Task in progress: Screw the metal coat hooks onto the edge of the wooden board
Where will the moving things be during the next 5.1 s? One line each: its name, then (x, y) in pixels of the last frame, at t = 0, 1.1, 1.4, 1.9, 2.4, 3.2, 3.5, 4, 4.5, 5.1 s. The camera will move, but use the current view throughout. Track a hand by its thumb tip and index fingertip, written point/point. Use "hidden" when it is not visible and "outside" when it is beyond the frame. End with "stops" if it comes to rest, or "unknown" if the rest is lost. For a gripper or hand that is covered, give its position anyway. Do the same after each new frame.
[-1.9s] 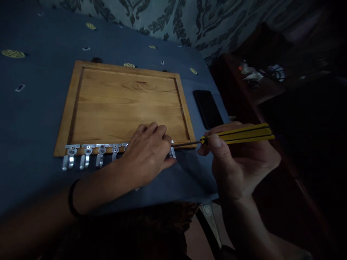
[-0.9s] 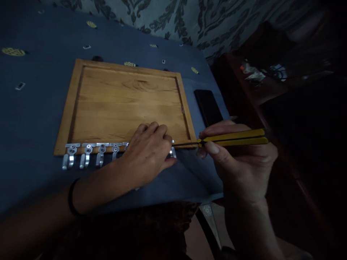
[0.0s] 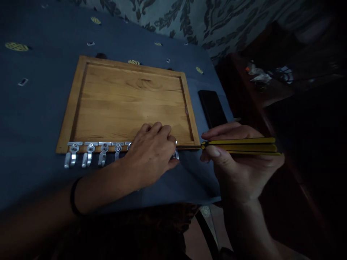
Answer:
yellow and black screwdriver: (232, 146) (241, 142) (235, 143) (238, 146) (234, 147) (242, 141) (238, 141) (235, 147) (257, 142) (237, 143)
right hand: (200, 143)/(207, 149) (209, 136)/(210, 150) (205, 138)/(207, 141) (218, 145)/(214, 132) (202, 149)/(207, 140) (216, 136)/(219, 133) (211, 141)/(218, 137) (199, 146)/(214, 146) (221, 141)/(232, 148) (209, 138)/(214, 149)

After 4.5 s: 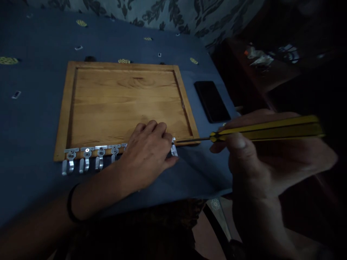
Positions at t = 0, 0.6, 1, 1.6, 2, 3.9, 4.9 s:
yellow and black screwdriver: (255, 132) (234, 135) (235, 139) (228, 139) (256, 137) (251, 136) (231, 140)
right hand: (217, 134)/(229, 140) (204, 132)/(210, 143) (216, 143)/(211, 129) (192, 136)/(201, 136) (218, 134)/(219, 132) (217, 133)/(218, 132) (200, 135)/(210, 152)

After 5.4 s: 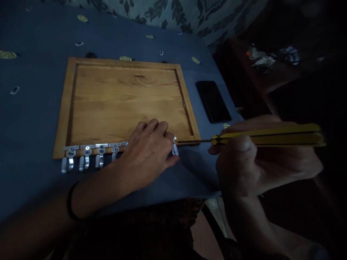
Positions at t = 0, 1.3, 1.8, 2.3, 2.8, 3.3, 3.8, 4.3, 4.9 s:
yellow and black screwdriver: hidden (236, 138) (233, 139) (254, 139) (236, 140) (236, 138) (239, 139) (242, 140) (241, 136)

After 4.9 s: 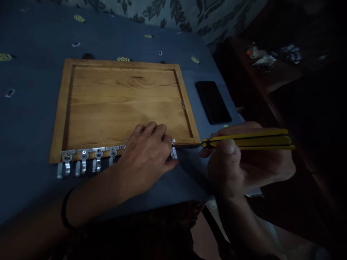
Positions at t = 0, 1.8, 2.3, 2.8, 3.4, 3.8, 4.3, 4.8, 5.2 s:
yellow and black screwdriver: (241, 142) hidden (234, 141) (225, 145) (227, 135) (227, 136) (228, 140) (267, 139) (234, 139)

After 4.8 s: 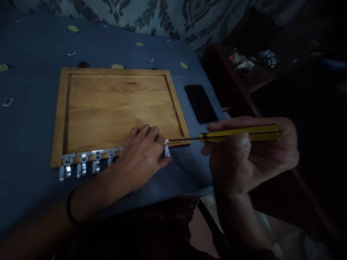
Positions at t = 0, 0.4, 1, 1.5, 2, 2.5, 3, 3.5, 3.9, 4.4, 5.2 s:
yellow and black screwdriver: (232, 135) (211, 137) (205, 134) (207, 135) (206, 136) (228, 134) (210, 136) (204, 137) (204, 135) (206, 134) (209, 133)
right hand: (228, 129)/(229, 126) (203, 132)/(208, 128) (194, 139)/(198, 117) (186, 139)/(201, 137) (182, 140)/(199, 141) (207, 131)/(221, 119) (194, 133)/(201, 129) (188, 143)/(192, 132) (178, 140)/(197, 142) unknown

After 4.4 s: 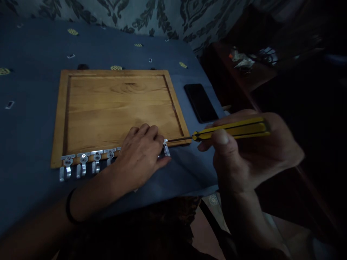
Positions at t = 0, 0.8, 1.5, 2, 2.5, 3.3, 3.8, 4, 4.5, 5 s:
yellow and black screwdriver: (204, 132) (207, 131) (200, 133) (218, 131) (207, 133) (202, 139) (201, 138) (200, 138) (214, 132) (204, 132)

